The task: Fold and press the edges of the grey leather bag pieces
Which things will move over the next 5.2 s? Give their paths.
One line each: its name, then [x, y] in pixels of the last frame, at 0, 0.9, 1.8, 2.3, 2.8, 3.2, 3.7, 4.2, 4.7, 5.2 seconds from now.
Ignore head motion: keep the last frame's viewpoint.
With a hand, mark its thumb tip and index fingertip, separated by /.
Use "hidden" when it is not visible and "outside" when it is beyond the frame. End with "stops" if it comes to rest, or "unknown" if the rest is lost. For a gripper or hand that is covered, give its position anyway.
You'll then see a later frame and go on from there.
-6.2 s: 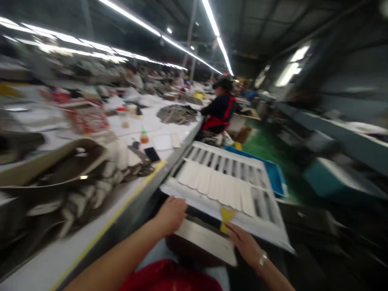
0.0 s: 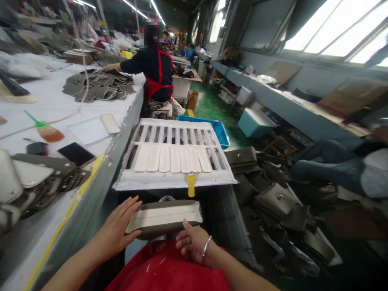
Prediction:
grey leather bag with white base: [165, 218] [164, 218] [162, 215] [167, 215] [166, 214] [166, 215] [167, 215] [167, 214] [170, 209] [168, 214]
yellow plastic scraper: [191, 184] [191, 184] [191, 184] [191, 184] [191, 184] [191, 183] [199, 189] [208, 213] [202, 208] [205, 205]
left hand: [137, 228]/[141, 204] [182, 229]/[193, 215] [178, 228]/[186, 210] [135, 236]/[133, 201] [139, 225]/[132, 201] [137, 221]/[135, 209] unknown
right hand: [184, 218]/[176, 239] [201, 223]/[196, 225] [200, 219]/[197, 201] [189, 188]/[191, 195] [195, 183]/[197, 188] [192, 190]/[196, 198] [202, 191]/[202, 191] [217, 209]/[216, 214] [200, 191]/[204, 200] [193, 192]/[197, 197]

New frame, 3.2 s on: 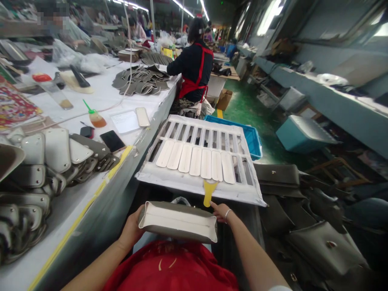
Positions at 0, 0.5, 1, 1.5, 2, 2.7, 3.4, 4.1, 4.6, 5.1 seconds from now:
grey leather bag with white base: [178, 222] [179, 223] [179, 224] [184, 221] [181, 225] [176, 231] [180, 234] [175, 228] [176, 228] [172, 224]
yellow plastic scraper: [209, 192] [217, 202] [226, 236] [218, 227] [223, 224] [221, 231] [224, 241] [231, 277] [226, 258] [216, 249]
right hand: [209, 201]/[213, 211] [222, 206]/[222, 205] [238, 237]/[235, 241] [219, 207]/[223, 219] [211, 206]/[215, 213] [207, 209]/[211, 218] [212, 217]/[214, 226] [232, 268]/[228, 271] [226, 261]/[222, 249] [216, 240]/[212, 237]

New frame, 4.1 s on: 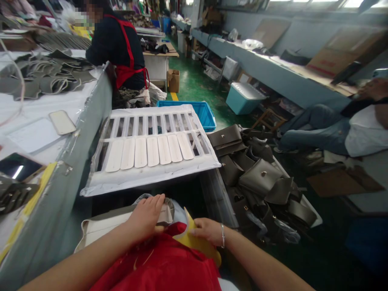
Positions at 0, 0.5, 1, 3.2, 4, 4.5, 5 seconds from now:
yellow plastic scraper: [194, 236] [183, 224] [174, 219] [190, 225] [177, 227] [186, 221] [177, 209]
left hand: [163, 226]/[164, 196] [163, 221]/[165, 196] [158, 235]/[164, 197] [158, 230]/[162, 198] [160, 223]/[162, 197] stops
right hand: [189, 229]/[189, 233] [177, 228]/[177, 219] [168, 215]/[169, 213] [185, 220]/[187, 219] [177, 233]/[179, 229] [183, 224]/[186, 216] [179, 220]/[180, 213]

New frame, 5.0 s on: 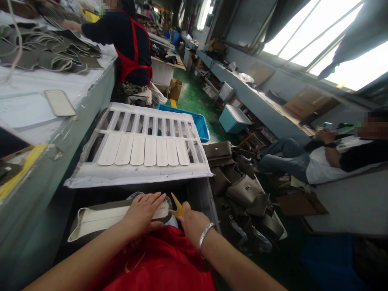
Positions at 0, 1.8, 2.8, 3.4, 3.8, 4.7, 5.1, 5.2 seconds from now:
yellow plastic scraper: [179, 209] [165, 193] [185, 202] [189, 214] [181, 220] [169, 244] [164, 245] [162, 244]
left hand: [160, 223]/[165, 197] [161, 225]/[165, 198] [158, 226]/[165, 200] [158, 225]/[164, 198] [159, 224]/[164, 198] [172, 202]/[172, 193] [183, 211]/[182, 202] [182, 210]/[181, 202]
right hand: [181, 220]/[181, 213] [178, 203]/[172, 195] [185, 205]/[186, 204] [188, 216]/[187, 217] [182, 225]/[183, 223] [169, 238]/[164, 240] [166, 236]/[159, 239] [165, 235]/[159, 239]

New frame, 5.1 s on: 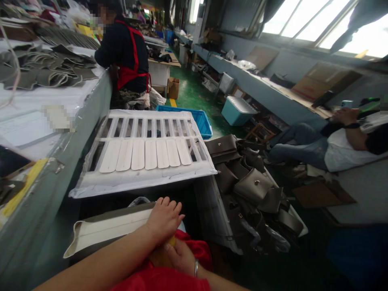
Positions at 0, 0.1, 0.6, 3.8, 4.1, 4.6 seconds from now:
grey leather bag with white base: [118, 230] [119, 229] [124, 234] [132, 227] [131, 223] [131, 222]
yellow plastic scraper: [164, 253] [162, 252] [164, 258] hidden [187, 215] [187, 202]
left hand: [183, 215]/[182, 204] [182, 213]/[182, 204] [171, 193]/[172, 190] [168, 212]/[171, 201] [167, 192]/[171, 199] [168, 190]/[168, 203]

